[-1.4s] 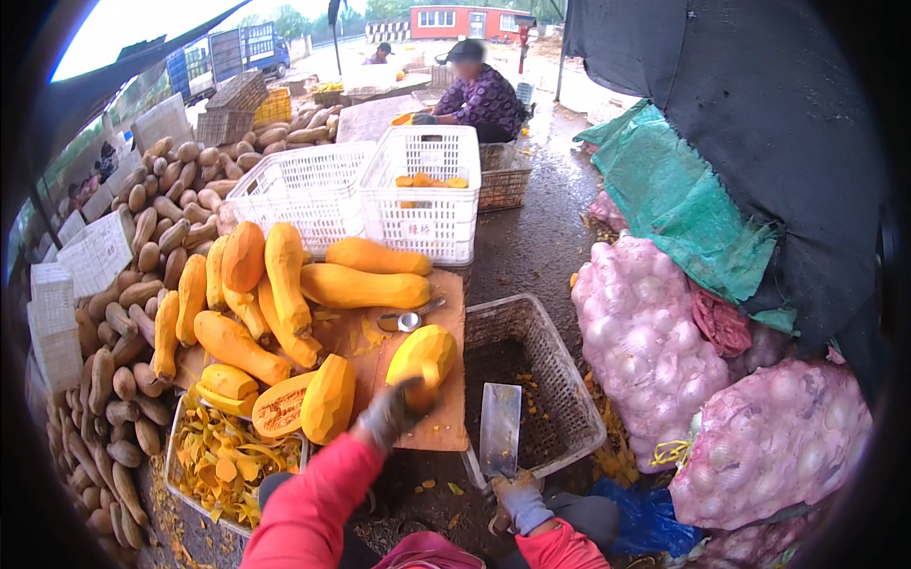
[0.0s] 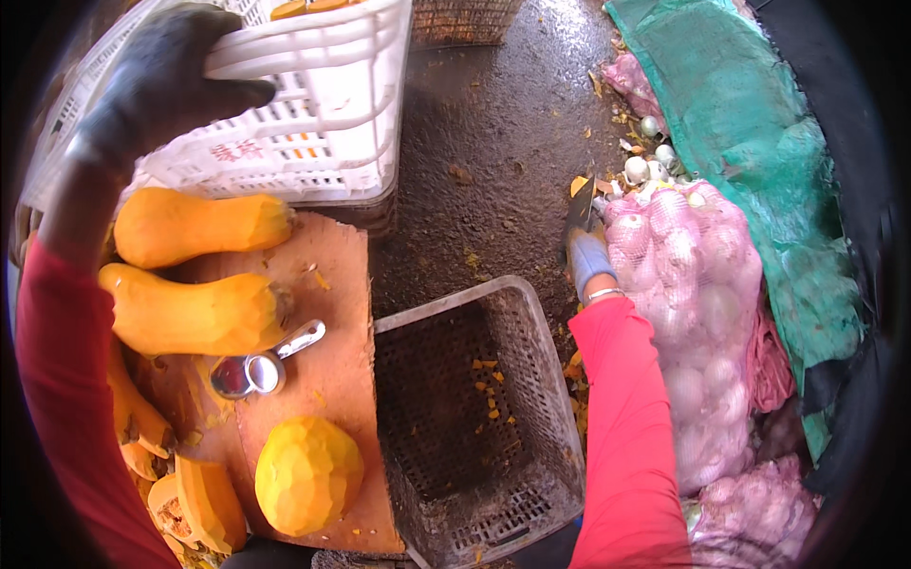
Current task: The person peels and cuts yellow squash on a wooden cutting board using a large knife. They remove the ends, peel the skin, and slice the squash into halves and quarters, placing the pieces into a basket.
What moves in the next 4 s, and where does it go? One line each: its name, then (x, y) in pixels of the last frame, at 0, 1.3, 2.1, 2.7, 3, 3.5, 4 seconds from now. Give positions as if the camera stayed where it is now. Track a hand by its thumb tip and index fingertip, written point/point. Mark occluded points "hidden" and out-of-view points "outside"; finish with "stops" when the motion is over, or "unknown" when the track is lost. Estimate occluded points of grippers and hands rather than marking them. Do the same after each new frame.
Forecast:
steel cleaver: (582, 209) (615, 278) (283, 122) (470, 380) (443, 352) (323, 493) (334, 555)
oval peeled squash: (307, 475) (307, 475) (307, 475) (308, 474) (332, 437) (280, 531) (301, 527)
dirt-specked squash chunk: (579, 186) (577, 11) hidden hidden hidden hidden hidden
left hand: (238, 78)/(232, 28) (234, 417)/(154, 318) outside/(342, 568) (273, 515)/(274, 492) (303, 449)/(291, 404) (288, 564)/(231, 496) (334, 562)/(250, 517)
right hand: (573, 232)/(578, 233) (646, 395)/(619, 421) (292, 194)/(255, 80) (444, 445)/(454, 431) (405, 397)/(400, 382) (315, 536)/(317, 509) outside

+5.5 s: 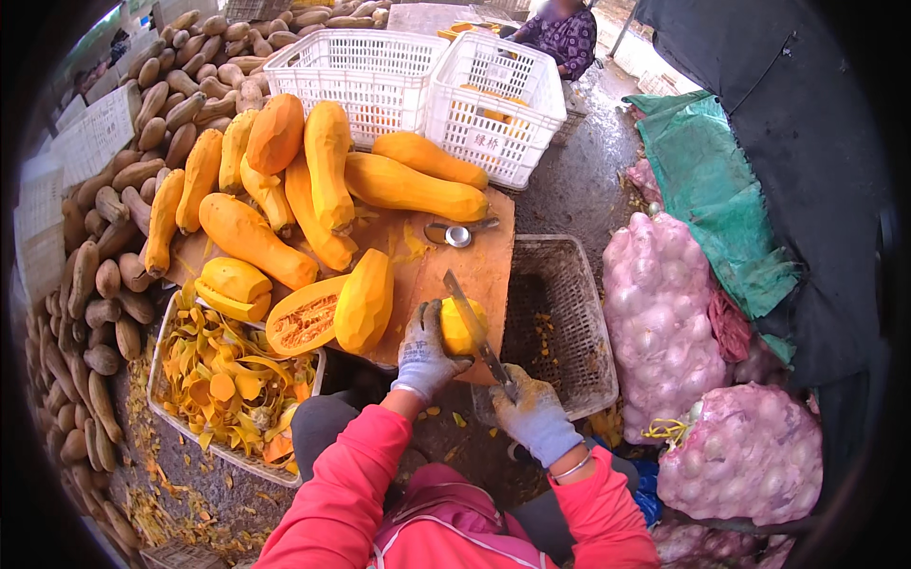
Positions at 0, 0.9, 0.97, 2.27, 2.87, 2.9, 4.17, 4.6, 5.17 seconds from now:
steel cleaver: (473, 323) (468, 310) (467, 309) (462, 306) (410, 222) (410, 222) (429, 289) (479, 355) (480, 354)
oval peeled squash: (461, 324) (460, 323) (459, 323) (466, 325) (419, 244) (419, 244) (396, 237) (396, 227) (436, 236)
left hand: (466, 361)/(436, 304) (463, 357)/(436, 297) (461, 354)/(434, 293) (465, 360)/(441, 300) (423, 279)/(390, 222) (422, 279)/(390, 222) (378, 256)/(394, 204) (379, 226)/(405, 188) (348, 196)/(345, 164)
right hand: (493, 390)/(500, 370) (499, 372)/(500, 374) (495, 368)/(496, 371) (487, 363)/(488, 363) (447, 273)/(449, 277) (448, 274)/(450, 276) (470, 335)/(474, 329) (497, 402)/(500, 388) (494, 400)/(498, 388)

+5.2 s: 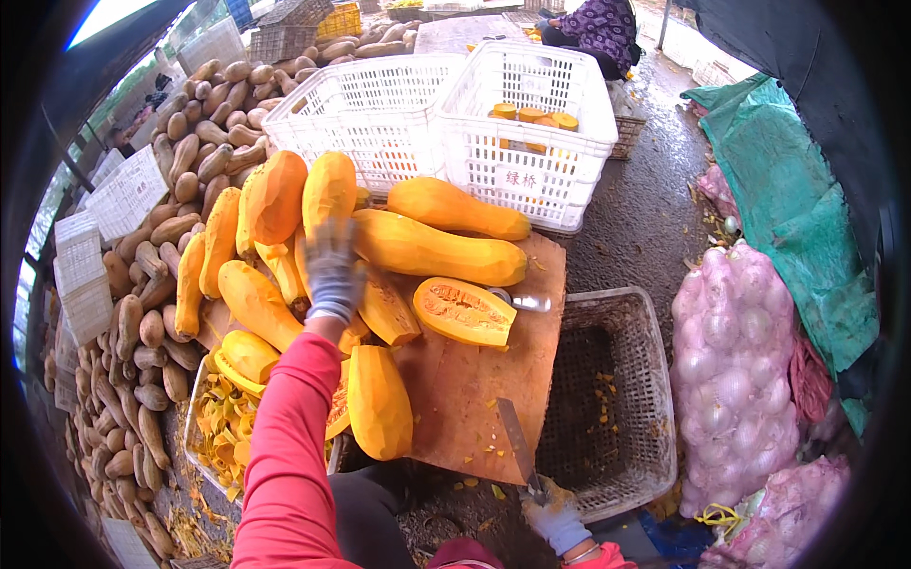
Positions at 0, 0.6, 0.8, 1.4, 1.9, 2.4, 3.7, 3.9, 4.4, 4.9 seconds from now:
steel cleaver: (515, 441) (511, 375) (442, 287) (439, 353) (597, 366) (528, 360) (448, 462) (445, 458) (442, 448) (464, 476)
long peeled squash: (329, 213) (331, 235) (325, 268) (387, 393) (543, 384) (484, 363) (509, 366) stops
left hand: (358, 265)/(348, 230) (338, 253)/(340, 251) (319, 306)/(323, 285) (392, 461)/(387, 403) (528, 443)/(522, 395) (463, 431)/(445, 379) (460, 454)/(450, 443) (462, 455)/(454, 445) (466, 450)/(461, 444) (491, 471)/(491, 464)
right hand: (524, 495)/(532, 477) (505, 442)/(507, 430) (435, 364)/(431, 359) (417, 424)/(413, 428) (557, 420)/(557, 422) (492, 422)/(491, 423) (500, 486)/(494, 465) (499, 483)/(497, 466) (497, 468)/(503, 459) (519, 480)/(526, 473)

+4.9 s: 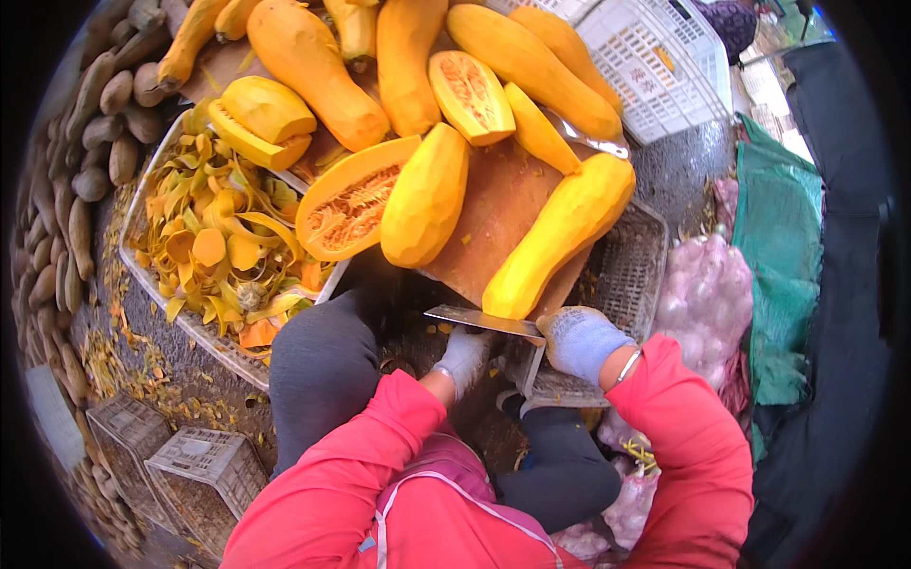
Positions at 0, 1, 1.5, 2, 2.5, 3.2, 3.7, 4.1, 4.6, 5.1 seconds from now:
steel cleaver: (484, 321) (479, 296) (435, 299) (499, 265) (493, 255) (518, 268) (506, 270) (480, 272) (492, 278) (492, 281)
long peeled squash: (559, 235) (559, 235) (559, 235) (559, 235) (559, 235) (559, 235) (579, 219) (564, 213) (578, 219) (578, 219)
left hand: (497, 324)/(493, 316) (485, 304)/(481, 294) (455, 298)/(469, 289) (455, 275)/(461, 270) (286, 244)/(231, 191) (496, 251)/(512, 220) (549, 263)/(533, 207) (526, 247)/(512, 200) (520, 252)/(512, 208) (531, 259)/(520, 208)
right hand: (548, 342)/(548, 336) (501, 312)/(501, 307) (491, 341)/(496, 326) (533, 321)/(536, 317) (531, 309)/(536, 305) (548, 311)/(548, 305) (526, 315)/(524, 311) (506, 313)/(502, 306) (512, 311)/(512, 304) (514, 307)/(514, 303)

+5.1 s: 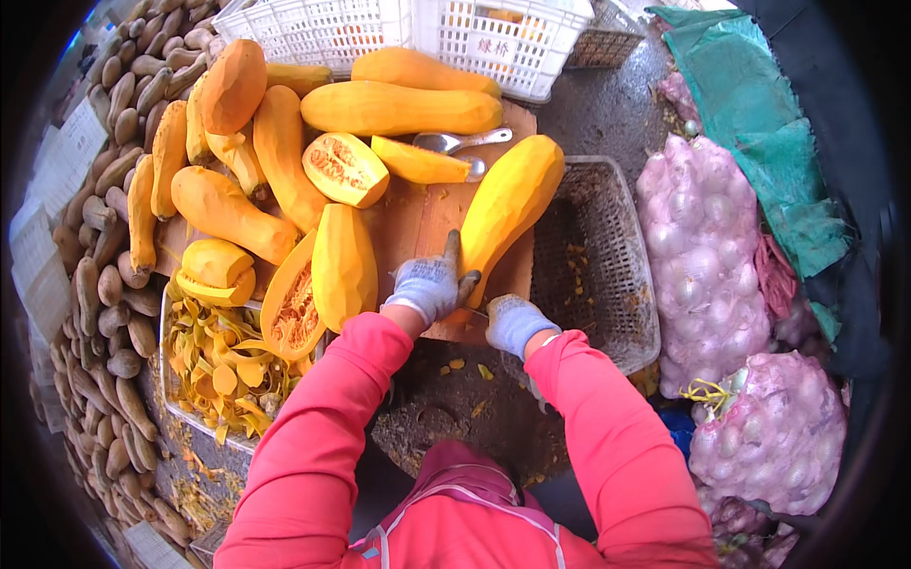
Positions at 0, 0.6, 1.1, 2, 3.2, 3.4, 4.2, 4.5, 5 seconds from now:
steel cleaver: (458, 309) (426, 300) (423, 298) (635, 369) (429, 527) (348, 537) (276, 520) (325, 482) (432, 439)
round peeled squash chunk: hidden hidden (425, 315) (535, 430) (436, 498) (331, 491) (266, 477) (316, 489) (449, 499)
left hand: (472, 275)/(445, 234) (494, 268)/(465, 208) (404, 328)/(413, 327) (527, 471)/(517, 396) (449, 534)/(447, 498) (358, 529)/(343, 496) (279, 503)/(273, 467) (330, 490)/(327, 446) (445, 522)/(452, 467)
right hand: (488, 323)/(492, 317) (467, 322)/(471, 316) (470, 330)/(471, 326) (568, 436)/(564, 419) (511, 523)/(494, 524) (432, 526)/(393, 529) (348, 507)/(313, 492) (413, 486)/(386, 466) (480, 484)/(494, 459)

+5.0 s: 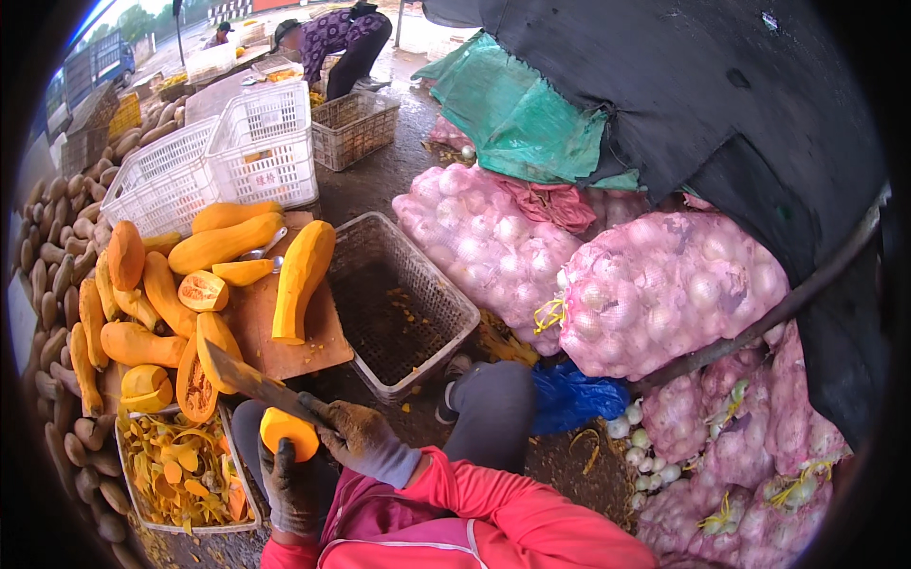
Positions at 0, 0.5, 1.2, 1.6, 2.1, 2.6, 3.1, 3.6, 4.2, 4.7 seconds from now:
steel cleaver: (256, 384) (279, 360) (340, 341) (453, 308) (342, 415) (352, 391) (334, 429) (340, 433) (336, 444) (385, 367)
round peeled squash chunk: (289, 434) (318, 435) (324, 438) (328, 431) (320, 405) (326, 418) (325, 403) (326, 404) (331, 413) (334, 416)
left hand: (285, 445)/(284, 411) (317, 462)/(300, 402) (314, 443)/(318, 412) (313, 430)/(322, 402) (322, 416)/(325, 389) (326, 424)/(322, 391) (324, 415)/(316, 387) (328, 417)/(317, 389) (343, 438)/(333, 409) (283, 411)/(324, 386)
right hand: (319, 429)/(306, 395) (340, 412)/(331, 381) (369, 401)/(366, 376) (437, 347)/(434, 345) (395, 439)/(388, 416) (408, 417)/(393, 399) (400, 454)/(380, 428) (401, 446)/(381, 423) (406, 458)/(384, 436) (410, 424)/(403, 412)

